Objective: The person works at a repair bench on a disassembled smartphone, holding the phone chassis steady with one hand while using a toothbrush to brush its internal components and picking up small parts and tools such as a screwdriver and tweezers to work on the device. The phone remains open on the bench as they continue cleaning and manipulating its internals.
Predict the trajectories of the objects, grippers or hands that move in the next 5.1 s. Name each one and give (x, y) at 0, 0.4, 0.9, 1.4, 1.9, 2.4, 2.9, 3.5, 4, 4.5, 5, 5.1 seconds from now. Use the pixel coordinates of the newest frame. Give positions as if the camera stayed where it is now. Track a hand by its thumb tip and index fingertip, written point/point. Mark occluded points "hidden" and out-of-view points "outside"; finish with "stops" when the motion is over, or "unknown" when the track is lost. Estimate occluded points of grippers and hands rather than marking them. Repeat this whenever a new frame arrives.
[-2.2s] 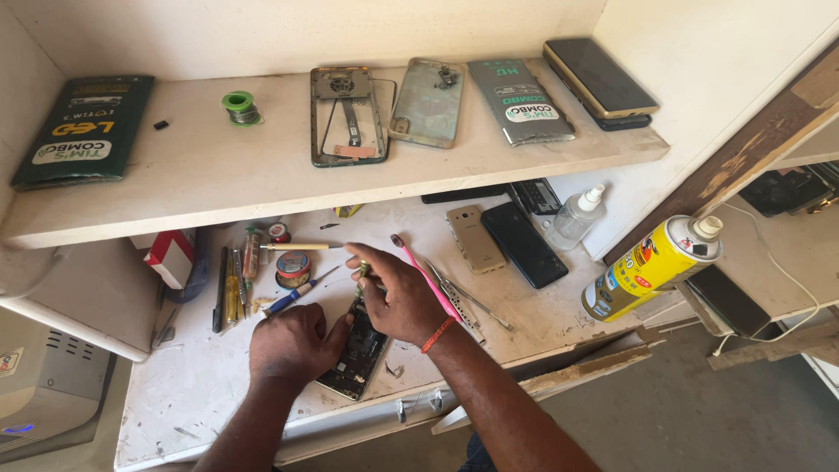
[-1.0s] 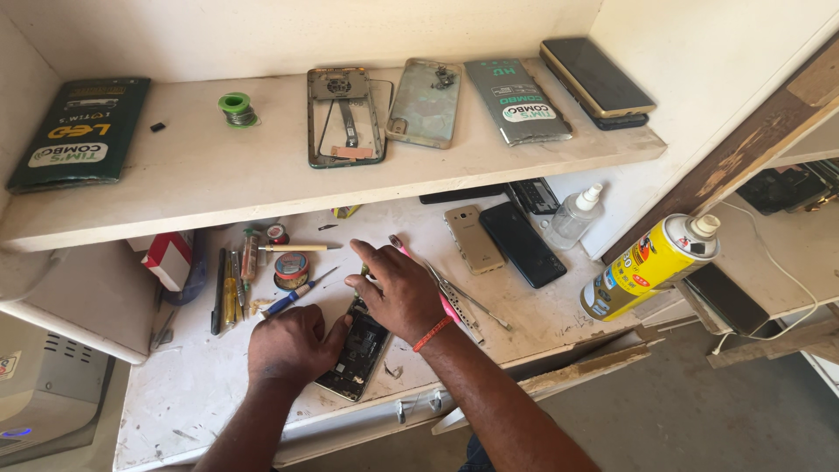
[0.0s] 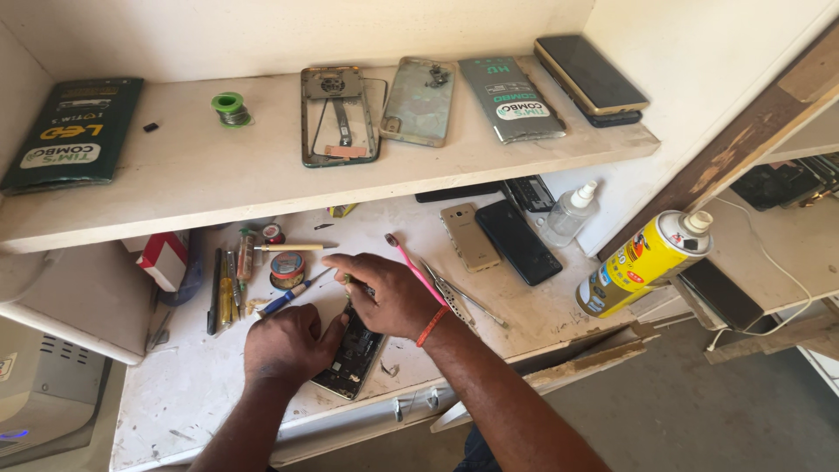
right hand: (344, 291)/(322, 260) (332, 296)/(316, 258) (338, 297)/(320, 256) (341, 298)/(323, 260) (348, 292)/(326, 253) (348, 295)/(332, 252) (343, 288)/(326, 254) (347, 286)/(326, 248) (349, 283)/(327, 259) (355, 286)/(340, 268) (346, 296)/(347, 279) (347, 292)/(350, 281)

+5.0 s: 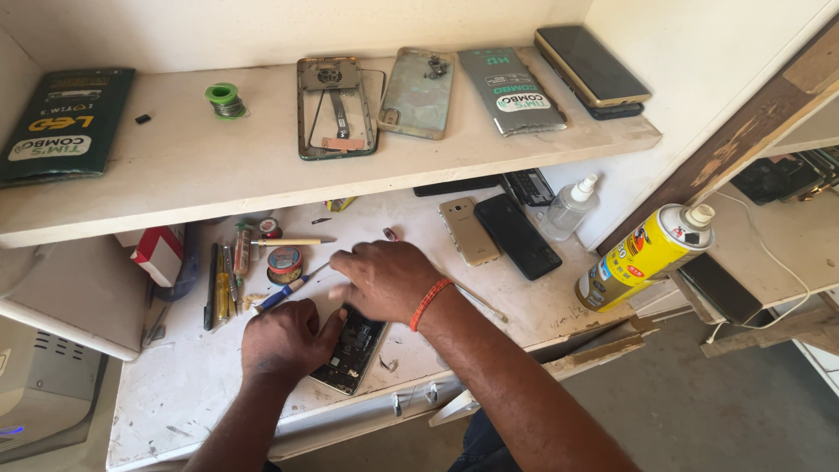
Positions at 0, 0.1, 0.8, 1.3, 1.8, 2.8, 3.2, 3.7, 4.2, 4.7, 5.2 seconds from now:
yellow-green precision screwdriver: (352, 283) (352, 283) (352, 284) (408, 271) stops
left hand: (343, 315)/(312, 336) (343, 315)/(312, 337) (343, 315)/(311, 337) (342, 314)/(312, 336) (340, 315)/(310, 338) (340, 307)/(350, 300) (335, 306)/(347, 298) (333, 308)/(350, 291) (344, 311)/(347, 300) stops
right hand: (344, 291)/(345, 273) (346, 286)/(348, 276) (368, 282)/(354, 277) (419, 286)/(414, 266) (425, 304)/(425, 275) stops

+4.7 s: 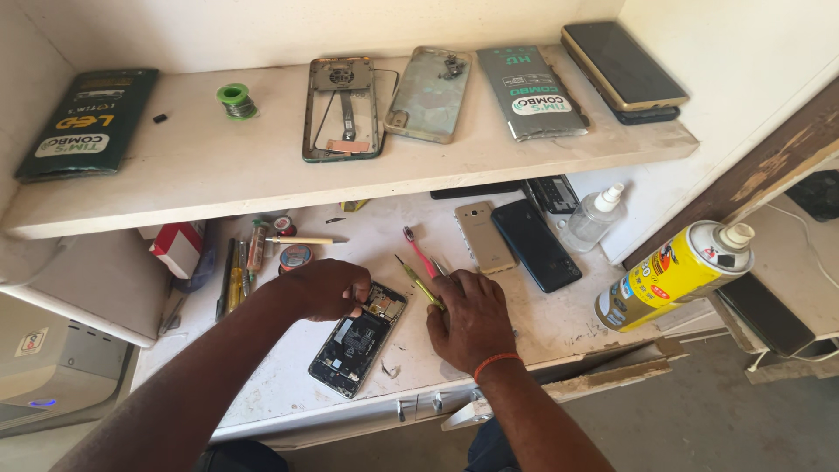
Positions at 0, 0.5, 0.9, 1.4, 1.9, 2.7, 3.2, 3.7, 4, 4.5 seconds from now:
left hand: (359, 317)/(358, 301) (355, 318)/(358, 304) (356, 318)/(353, 303) (356, 319)/(352, 301) (357, 316)/(347, 305) (345, 300)/(336, 300) (331, 307)/(324, 306) (340, 300)/(335, 299) (354, 318)/(345, 311) (355, 318)/(357, 303)

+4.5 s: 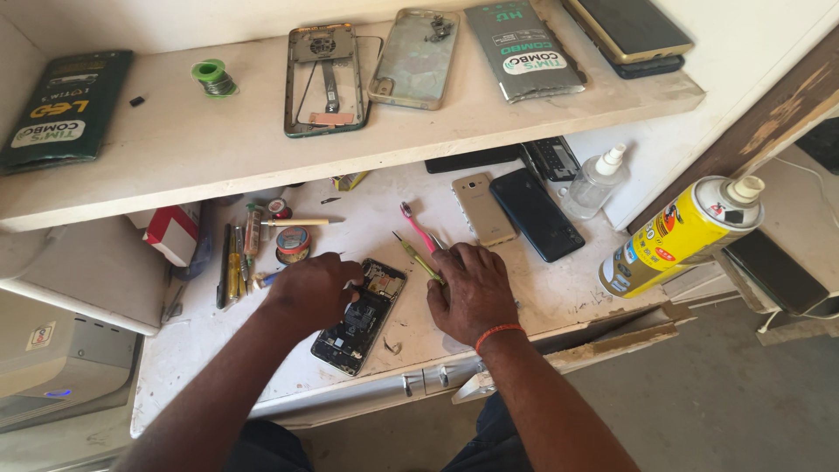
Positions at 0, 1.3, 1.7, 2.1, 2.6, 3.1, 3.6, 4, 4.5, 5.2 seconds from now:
left hand: (356, 298)/(358, 282) (339, 317)/(356, 281) (340, 318)/(353, 288) (339, 317)/(361, 284) (339, 317)/(361, 286) (340, 317)/(357, 286) (341, 317)/(359, 281) (341, 319)/(346, 295) (341, 318)/(355, 280) (345, 317)/(359, 284)

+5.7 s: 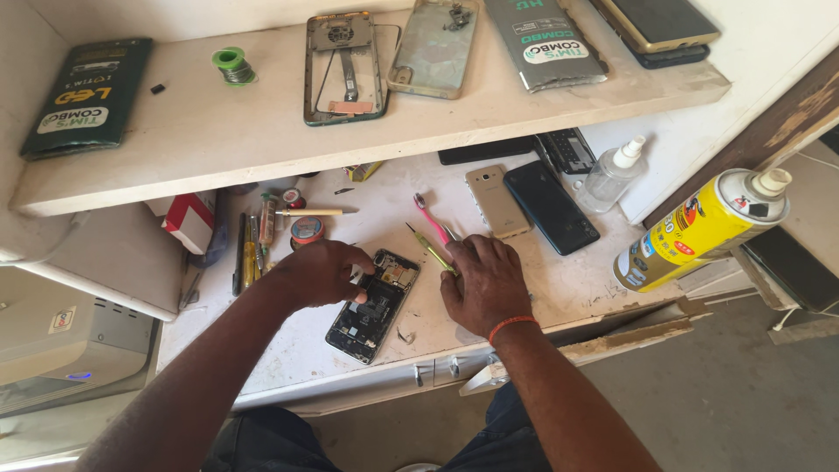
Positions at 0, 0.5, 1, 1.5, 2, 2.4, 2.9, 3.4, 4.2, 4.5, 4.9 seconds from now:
left hand: (361, 303)/(369, 272) (360, 304)/(370, 271) (362, 304)/(369, 273) (363, 304)/(360, 284) (369, 280)/(366, 275) (370, 272)/(363, 270) (386, 276)/(379, 264) (375, 268)/(374, 257) (354, 300)/(338, 297) (352, 297)/(335, 305) (353, 296)/(338, 305)
right hand: (449, 277)/(451, 246) (449, 277)/(450, 247) (449, 277)/(451, 247) (449, 277)/(451, 246) (448, 276)/(450, 247) (448, 277)/(449, 248) (449, 278)/(449, 249) (449, 277)/(449, 248) (448, 273)/(452, 241) (467, 263)/(470, 238) (476, 261)/(473, 248)

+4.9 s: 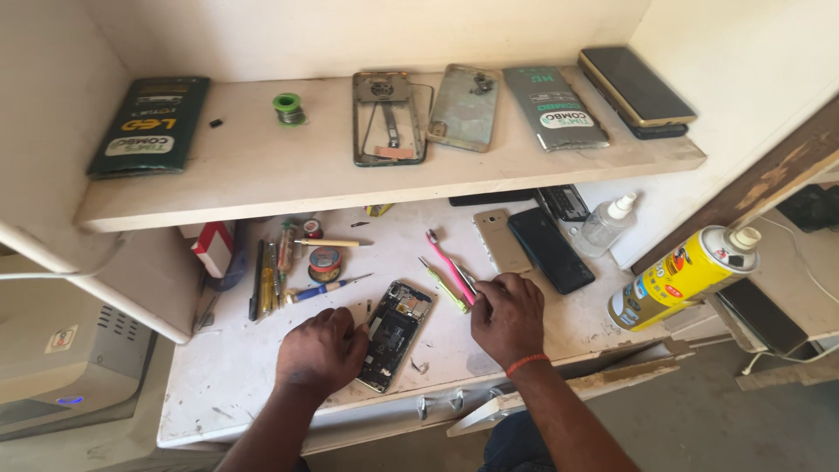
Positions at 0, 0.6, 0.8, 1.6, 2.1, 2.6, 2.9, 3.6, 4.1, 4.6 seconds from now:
silver tweezers: (465, 278) (465, 278) (465, 278) (465, 278) (465, 278) (481, 270) (449, 279) (438, 299) stops
right hand: (480, 299)/(477, 286) (498, 303)/(497, 293) (500, 300)/(501, 298) (496, 286)/(497, 285) (493, 282)/(502, 285) (494, 264)/(499, 259) (455, 294)/(447, 266) (441, 295)/(438, 293) (437, 295)/(436, 293) (435, 295)/(432, 294)

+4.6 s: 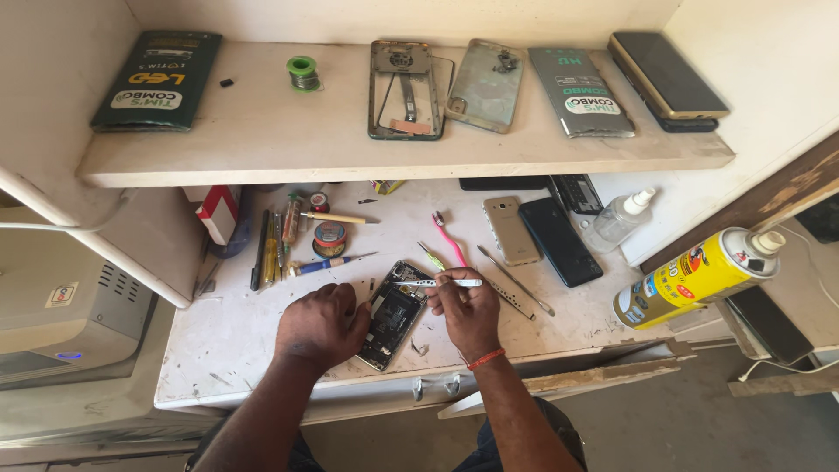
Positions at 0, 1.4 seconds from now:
left hand: (364, 305)/(346, 312) (368, 308)/(370, 291)

